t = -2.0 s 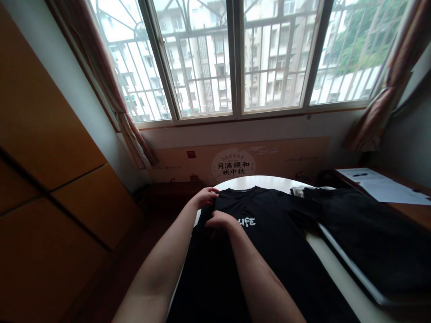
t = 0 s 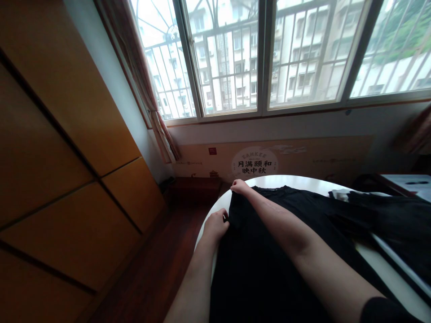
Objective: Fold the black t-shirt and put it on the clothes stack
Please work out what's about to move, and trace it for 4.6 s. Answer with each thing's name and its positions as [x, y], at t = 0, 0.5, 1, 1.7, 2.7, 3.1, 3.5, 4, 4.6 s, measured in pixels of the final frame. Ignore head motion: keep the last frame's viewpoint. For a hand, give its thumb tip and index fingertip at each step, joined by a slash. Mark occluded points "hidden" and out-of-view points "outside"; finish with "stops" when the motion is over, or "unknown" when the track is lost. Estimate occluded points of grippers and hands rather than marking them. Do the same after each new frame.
black t-shirt with white print: [276, 257] [277, 256] [278, 256] [281, 258] [276, 257] [275, 256] [274, 258] [280, 259] [284, 263]
left hand: [226, 223]/[228, 220] [227, 224]/[233, 222] [231, 225]/[239, 223] [230, 227]/[239, 216] [222, 225]/[227, 224] [236, 224]/[242, 216] [237, 224]/[235, 210] [236, 221]/[236, 208] [318, 237]/[314, 224]
right hand: [229, 189]/[231, 188] [234, 190]/[233, 187] [241, 198]/[236, 188] unknown

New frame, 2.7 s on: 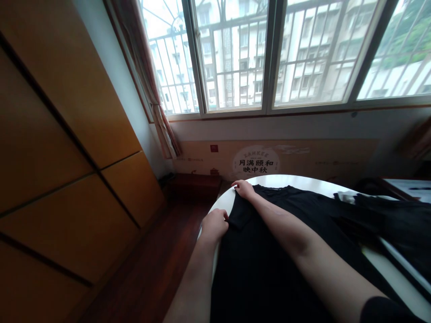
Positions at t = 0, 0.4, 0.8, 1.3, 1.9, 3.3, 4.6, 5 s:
black t-shirt with white print: [277, 257] [277, 256] [275, 258] [282, 259] [286, 263] [299, 260] [295, 253] [292, 251]
left hand: [223, 222]/[229, 221] [238, 222]/[244, 214] [239, 222]/[237, 208] [238, 219]/[238, 206] [324, 238]/[320, 225] [323, 190]/[317, 190] [322, 187]/[318, 184] unknown
right hand: [235, 187]/[232, 186] [237, 193]/[232, 188] [239, 197]/[237, 188] [372, 196]/[365, 194] [364, 206]/[371, 208] [336, 193]/[330, 190] [362, 226]/[353, 227] [362, 228]/[356, 232]

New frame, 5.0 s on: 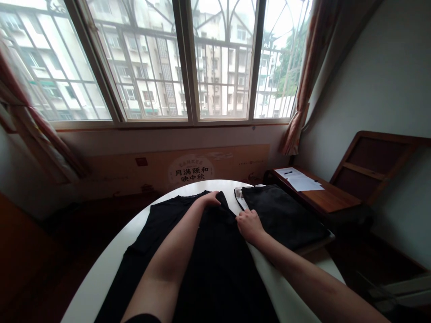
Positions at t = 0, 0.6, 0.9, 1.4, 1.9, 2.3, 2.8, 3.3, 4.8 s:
black t-shirt with white print: [194, 262] [194, 261] [194, 265] [196, 264] [199, 265] [196, 264] [197, 263] [196, 261] [192, 285]
right hand: [240, 221]/[239, 224] [243, 221]/[237, 221] [236, 204]/[230, 200] [225, 205]/[227, 203] [223, 201]/[216, 200] [224, 208]/[216, 203] [232, 249]/[223, 234] [217, 211]/[211, 206] outside/[280, 315]

